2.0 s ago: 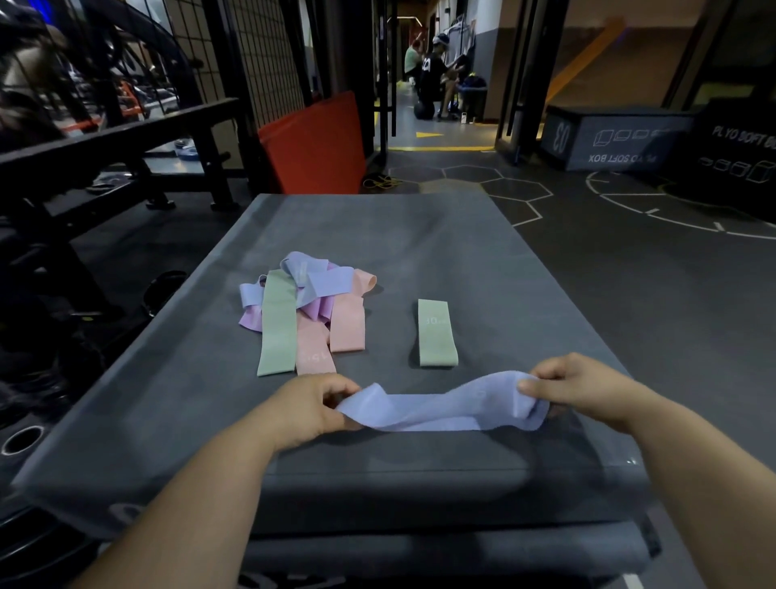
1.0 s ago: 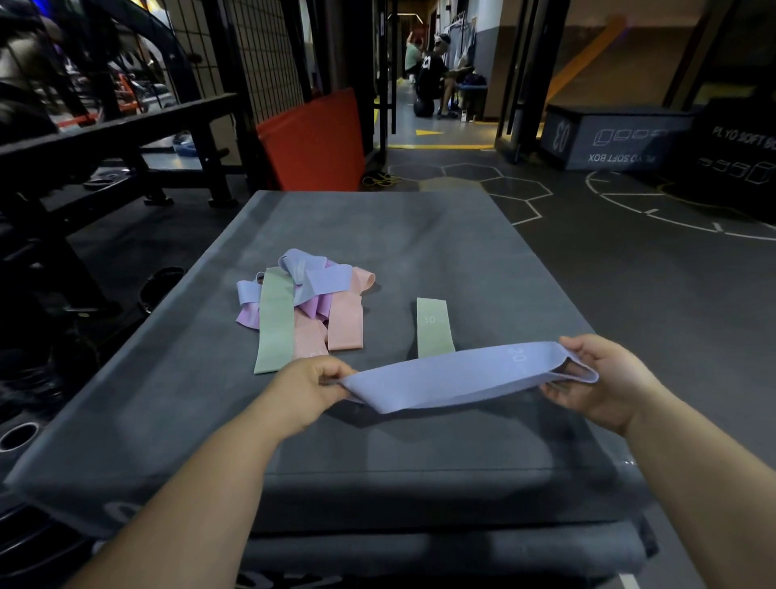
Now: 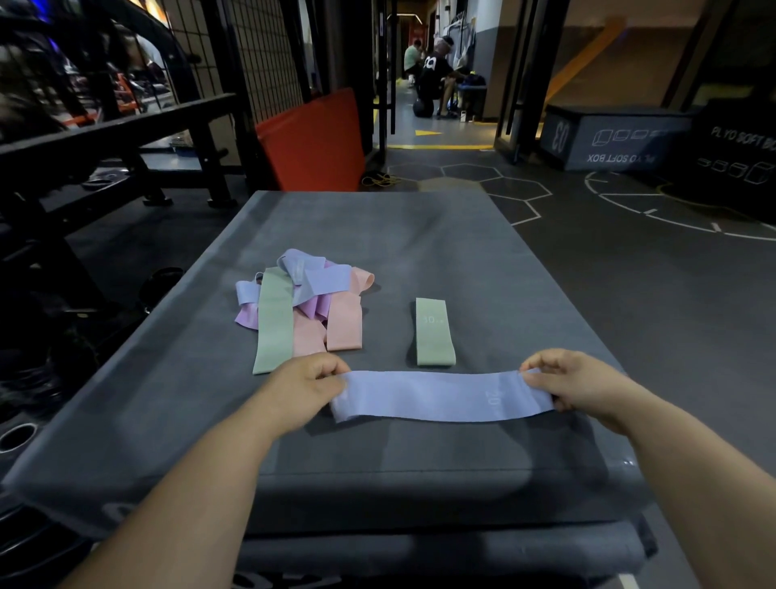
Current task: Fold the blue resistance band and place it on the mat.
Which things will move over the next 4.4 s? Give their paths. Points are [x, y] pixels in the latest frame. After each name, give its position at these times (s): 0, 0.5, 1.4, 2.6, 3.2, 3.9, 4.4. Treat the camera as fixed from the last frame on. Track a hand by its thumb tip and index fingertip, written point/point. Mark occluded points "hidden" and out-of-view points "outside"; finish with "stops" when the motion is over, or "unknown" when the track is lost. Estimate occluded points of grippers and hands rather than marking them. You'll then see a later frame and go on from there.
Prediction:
blue resistance band: [441, 397] [441, 393] [439, 403] [431, 402] [420, 399] [477, 395] [481, 400]
left hand: [336, 383]/[345, 390] [343, 377]/[347, 384] [336, 412]/[335, 383] [338, 399]/[331, 355] [406, 411]/[409, 340] [422, 405]/[430, 342] [427, 409]/[436, 377]
right hand: [523, 377]/[520, 383] [522, 374]/[546, 369] [539, 405]/[531, 388] [521, 416]/[519, 399] [423, 384]/[418, 389] [522, 387]/[509, 369] [530, 393]/[518, 374]

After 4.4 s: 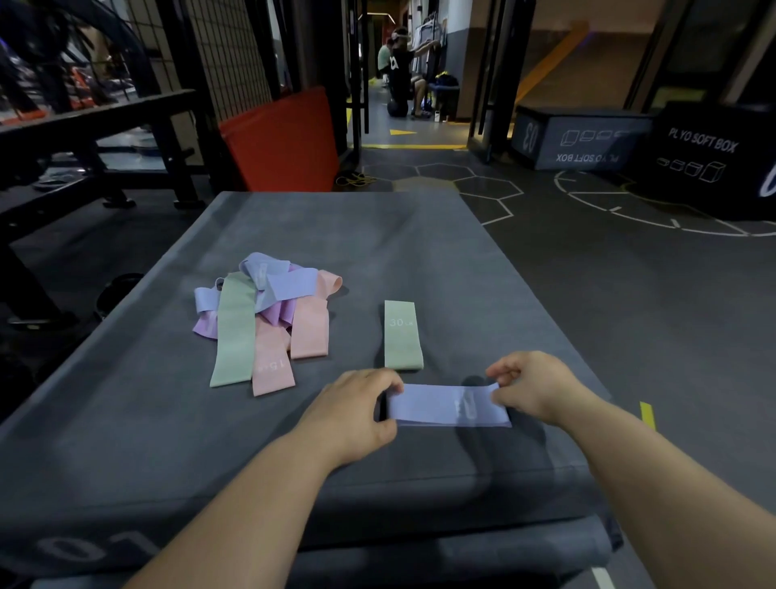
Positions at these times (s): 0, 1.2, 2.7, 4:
blue resistance band: [449, 404] [449, 400] [424, 406] [355, 333]
left hand: [394, 416]/[403, 382] [394, 396]/[397, 388] [393, 438]/[393, 420] [340, 341]/[335, 338]
right hand: [498, 394]/[486, 376] [501, 389]/[484, 374] [461, 383]/[463, 376] [371, 303]/[359, 304]

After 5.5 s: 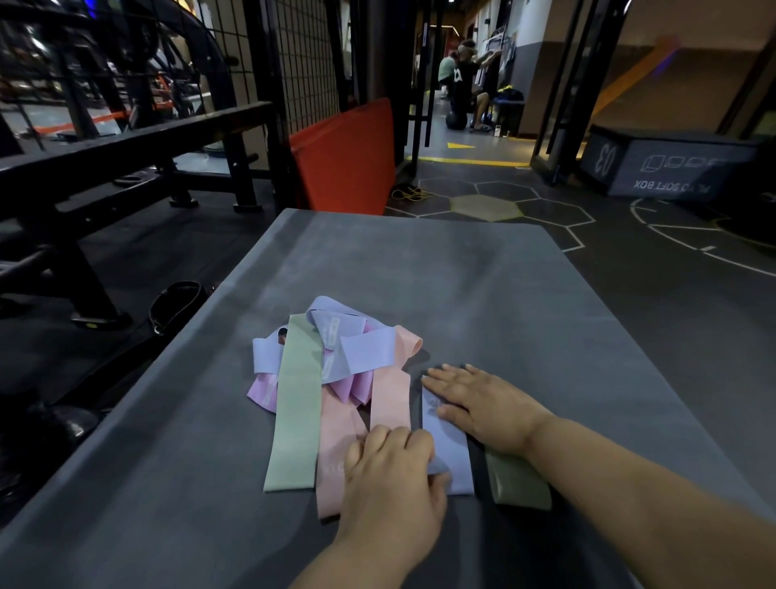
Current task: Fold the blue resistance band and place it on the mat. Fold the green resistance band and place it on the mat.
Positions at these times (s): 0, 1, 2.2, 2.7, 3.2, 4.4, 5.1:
green resistance band: [297, 401] [297, 401] [299, 405] [307, 519] [402, 540] [459, 568] outside
left hand: [443, 484]/[428, 478] [360, 416]/[363, 421] [260, 455]/[255, 476] [310, 522]/[288, 516] [310, 509]/[241, 460] [338, 573]/[327, 553] outside
right hand: [431, 405]/[419, 371] [434, 382]/[416, 359] [290, 502]/[306, 496] outside outside outside/[573, 566] outside/[500, 560]

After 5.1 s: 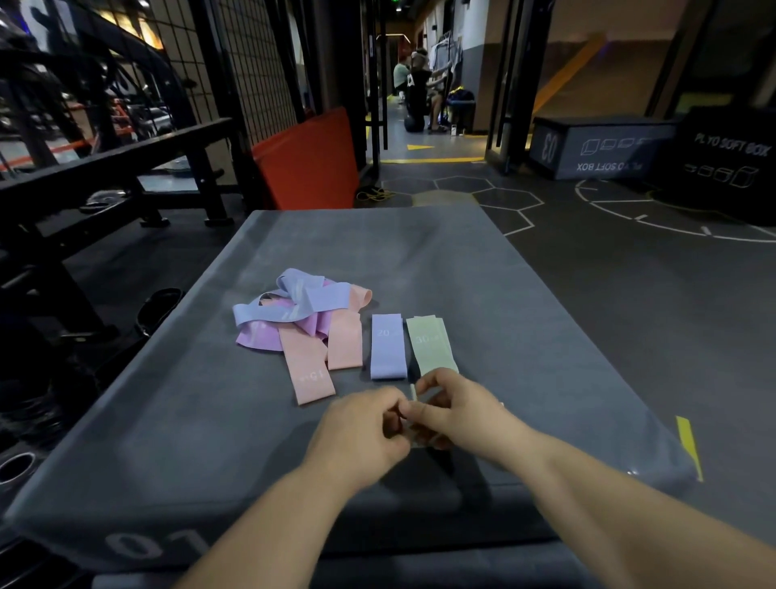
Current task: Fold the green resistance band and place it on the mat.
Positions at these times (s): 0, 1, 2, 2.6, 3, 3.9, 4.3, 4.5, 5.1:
green resistance band: [418, 435] [452, 423] [454, 424] [447, 396] [446, 420] [443, 377] [430, 335] [429, 343] [430, 344]
left hand: [408, 433]/[407, 421] [412, 446]/[402, 405] [411, 424]/[411, 405] [396, 406]/[401, 397] [428, 444]/[416, 436] [428, 405]/[414, 400] [422, 345]/[415, 346] [420, 344]/[412, 340] [423, 351]/[414, 355]
right hand: [396, 406]/[413, 395] [505, 424]/[498, 406] [496, 423]/[487, 409] [492, 400]/[489, 396] [479, 412]/[485, 402] [464, 351]/[471, 334] [439, 309]/[441, 295] [436, 319]/[434, 303] [430, 323]/[431, 308]

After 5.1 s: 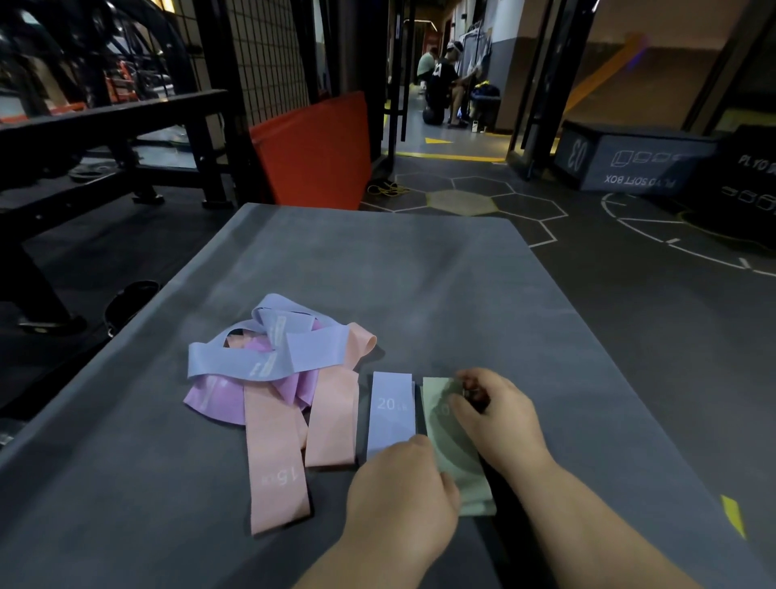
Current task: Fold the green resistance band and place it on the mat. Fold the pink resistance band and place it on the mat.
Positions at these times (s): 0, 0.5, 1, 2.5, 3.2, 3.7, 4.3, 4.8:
pink resistance band: [274, 454] [274, 454] [274, 454] [274, 454] [274, 454] [272, 451] [253, 465] [270, 527]
left hand: [445, 458]/[431, 458] [446, 460]/[435, 464] [451, 458]/[438, 464] [466, 471]/[449, 444] [440, 461]/[442, 424] [254, 509]/[247, 515] [232, 525]/[244, 556] [294, 544]/[282, 523]
right hand: [453, 397]/[455, 373] [450, 395]/[456, 372] [467, 387]/[469, 372] [437, 408]/[439, 367] [448, 389]/[447, 354] [293, 494]/[304, 488] [268, 518]/[271, 517] outside

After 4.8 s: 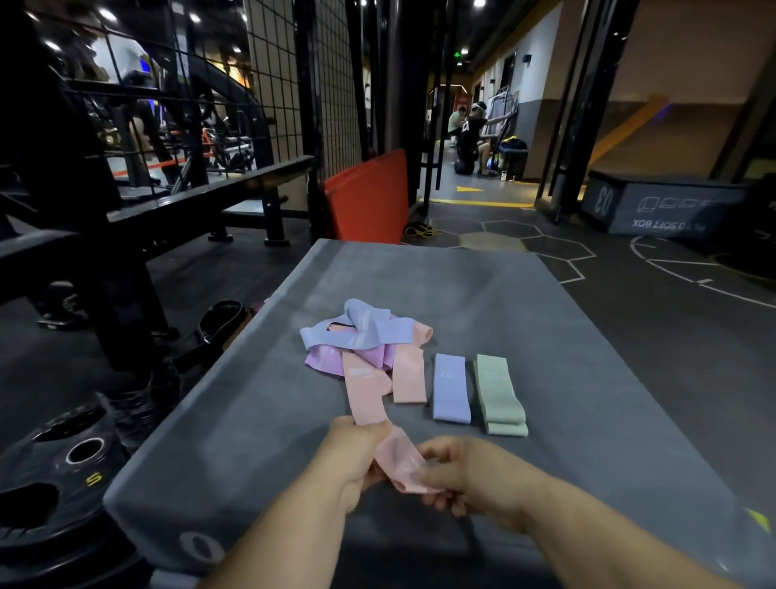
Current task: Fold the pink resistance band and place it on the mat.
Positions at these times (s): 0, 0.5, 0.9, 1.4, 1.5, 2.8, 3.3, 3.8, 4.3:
pink resistance band: [378, 425] [444, 451] [466, 455] [474, 478] [474, 477] [467, 480] [472, 479] [487, 491] [511, 480]
left hand: [398, 427]/[384, 425] [391, 409]/[345, 394] [369, 423]/[342, 409] [363, 448]/[362, 463] [361, 448]/[359, 464] [365, 459]/[360, 437] [399, 454]/[392, 411] [472, 468]/[467, 413] [479, 496]/[474, 431]
right hand: [414, 478]/[400, 476] [527, 487]/[542, 497] [572, 493]/[580, 478] [578, 491]/[589, 485] [579, 488]/[597, 491] [583, 507]/[592, 489] [538, 467]/[535, 453] [480, 441]/[469, 460] [548, 460]/[535, 440]

